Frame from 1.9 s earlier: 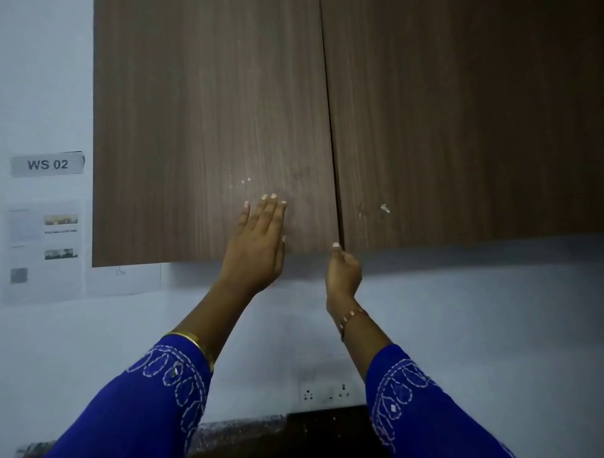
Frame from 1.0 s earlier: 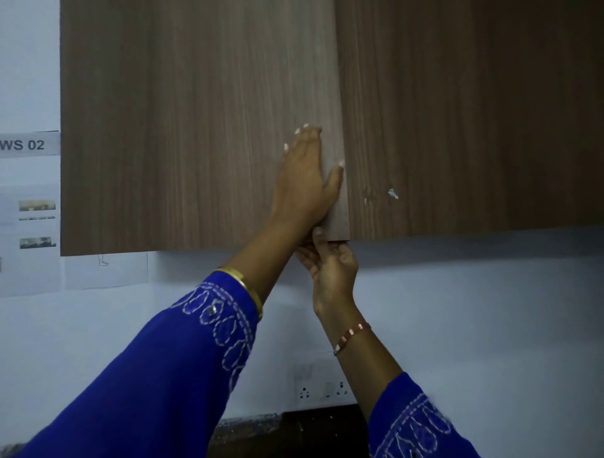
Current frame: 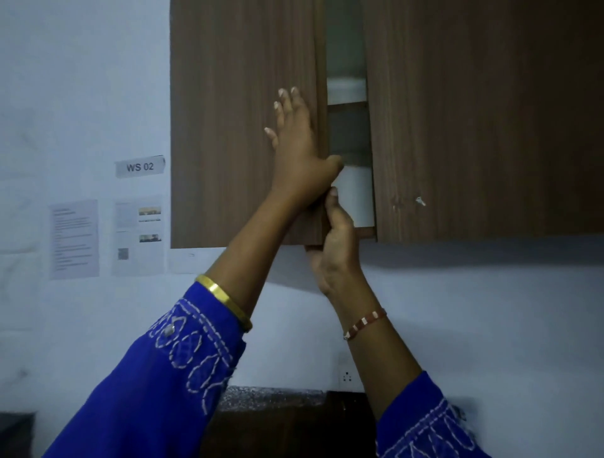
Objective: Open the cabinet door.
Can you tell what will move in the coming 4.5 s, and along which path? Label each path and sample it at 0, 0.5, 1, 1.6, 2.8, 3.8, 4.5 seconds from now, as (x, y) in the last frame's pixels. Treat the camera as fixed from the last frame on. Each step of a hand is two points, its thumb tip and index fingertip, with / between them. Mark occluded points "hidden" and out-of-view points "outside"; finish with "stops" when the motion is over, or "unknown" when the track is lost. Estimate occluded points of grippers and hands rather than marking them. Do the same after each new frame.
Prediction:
wooden cabinet door: (247, 118) (152, 69) outside outside (118, 130) stops
wooden cabinet door: (486, 118) (486, 118) (486, 118) (486, 118) (486, 118) (450, 119) (543, 61)
left hand: (331, 159)/(289, 89) (178, 116)/(139, 34) outside outside (321, 128)/(313, 99) (380, 163)/(377, 155) (476, 102)/(459, 91)
right hand: (327, 189)/(309, 181) (146, 170)/(149, 142) outside outside (355, 177)/(379, 141) (375, 216)/(408, 170) (435, 189)/(493, 123)

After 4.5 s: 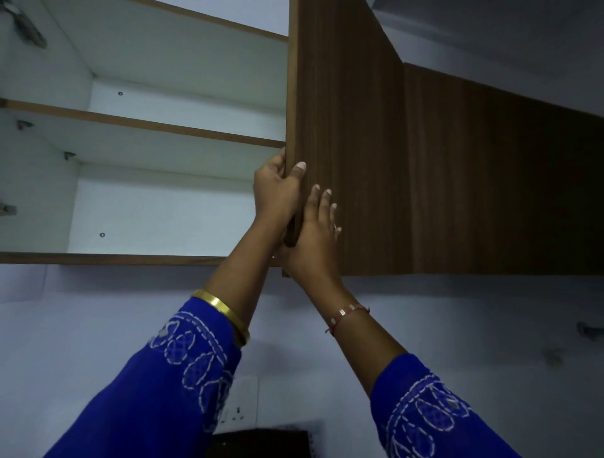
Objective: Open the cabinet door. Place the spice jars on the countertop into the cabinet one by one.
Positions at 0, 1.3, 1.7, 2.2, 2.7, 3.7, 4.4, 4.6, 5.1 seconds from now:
wooden cabinet door: (349, 142) (534, 117) (522, 128) (392, 263) stops
left hand: (300, 162)/(293, 148) outside outside (547, 208)/(551, 180) (282, 231)/(287, 207) (96, 380)/(110, 346) outside outside outside
right hand: (268, 230)/(316, 181) outside outside (597, 247)/outside (330, 241)/(344, 216) (180, 375)/(212, 332) outside outside outside

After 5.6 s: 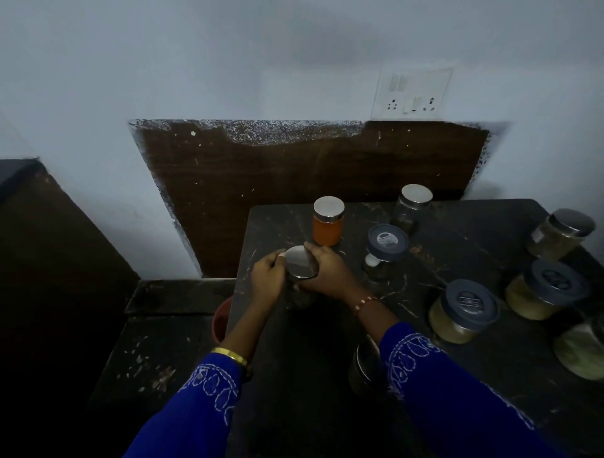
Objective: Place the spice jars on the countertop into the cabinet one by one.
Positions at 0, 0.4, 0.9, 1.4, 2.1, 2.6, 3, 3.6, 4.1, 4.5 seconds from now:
silver-lidded cloves jar: (300, 276) (352, 195) (427, 87) (481, 53) outside outside outside outside outside outside
left hand: (282, 256)/(288, 252) (328, 175)/(338, 174) (459, 76)/(430, 90) (467, 53)/(456, 24) outside outside outside outside outside outside
right hand: (295, 284)/(306, 240) (362, 193)/(366, 148) (481, 50)/(474, 46) (514, 57)/(481, 56) outside outside outside outside outside outside

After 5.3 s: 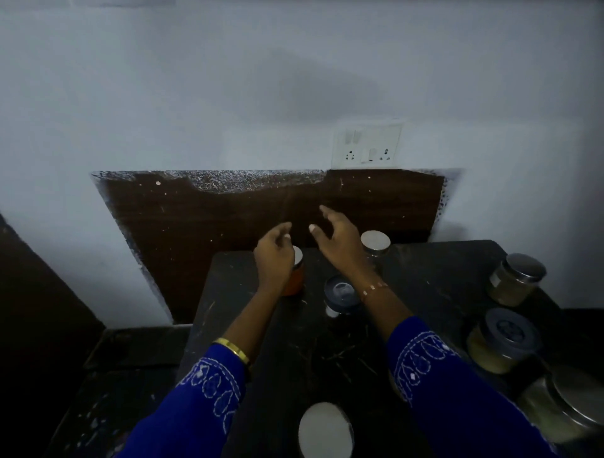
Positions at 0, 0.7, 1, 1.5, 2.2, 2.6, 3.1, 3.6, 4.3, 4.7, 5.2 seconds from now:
grey-lidded black pepper jar: (342, 302) (339, 299) (342, 260) (336, 181) (342, 135) (345, 116) outside outside outside outside outside
left hand: (284, 235)/(286, 222) (319, 300)/(320, 290) (323, 268)/(322, 253) (359, 209)/(320, 170) (317, 139)/(334, 140) (313, 114)/(331, 110) outside outside outside outside (249, 21)/(257, 9)
right hand: (311, 226)/(322, 204) (331, 306)/(348, 270) (334, 265)/(353, 230) (328, 159)/(352, 146) (354, 156)/(368, 134) (349, 140)/(371, 110) outside outside outside outside (281, 13)/outside

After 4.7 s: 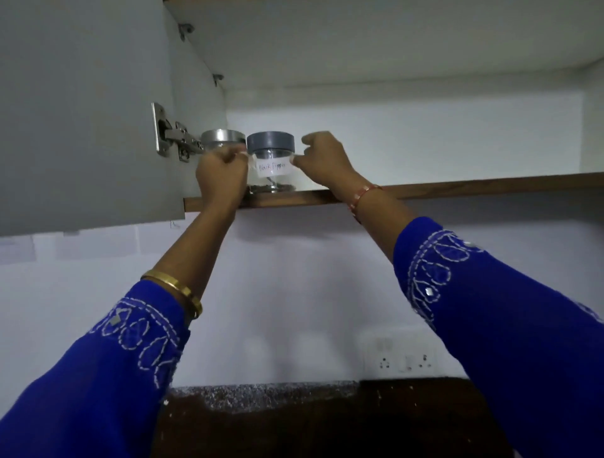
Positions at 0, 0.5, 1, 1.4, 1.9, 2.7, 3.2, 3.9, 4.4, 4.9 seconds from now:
silver-lidded red chilli powder jar: outside outside outside outside outside outside outside (413, 386) (389, 186) (338, 141)
left hand: (244, 158)/(249, 149) (287, 330)/(295, 312) outside outside outside outside outside/(339, 427) (368, 375)/(368, 348) (352, 184)/(339, 177) (326, 155)/(308, 135)
right hand: (295, 156)/(303, 145) (320, 324)/(330, 284) outside/(340, 456) outside outside outside/(354, 451) outside/(378, 454) (419, 409)/(447, 345) (393, 214)/(422, 165) (340, 156)/(349, 138)

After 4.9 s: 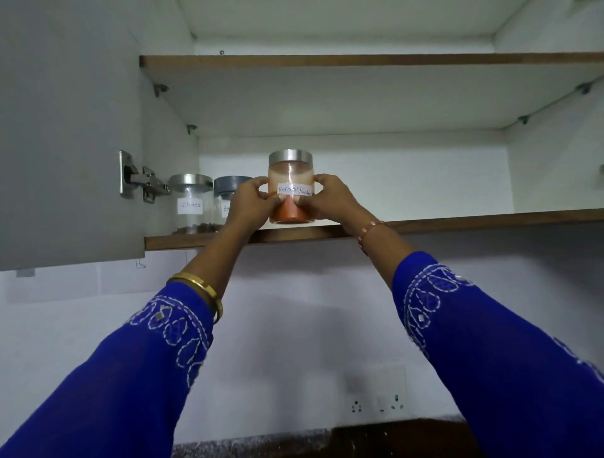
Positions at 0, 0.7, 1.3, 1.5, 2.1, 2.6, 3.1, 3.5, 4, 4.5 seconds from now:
silver-lidded red chilli powder jar: (292, 186) (280, 199) stops
left hand: (282, 198)/(268, 180) (266, 214)/(271, 214) (268, 263)/(275, 239) (294, 336)/(299, 310) outside outside outside outside outside outside
right hand: (295, 199)/(304, 183) (284, 215)/(296, 201) (304, 245)/(311, 222) (338, 330)/(347, 300) outside outside outside outside outside outside/(451, 450)

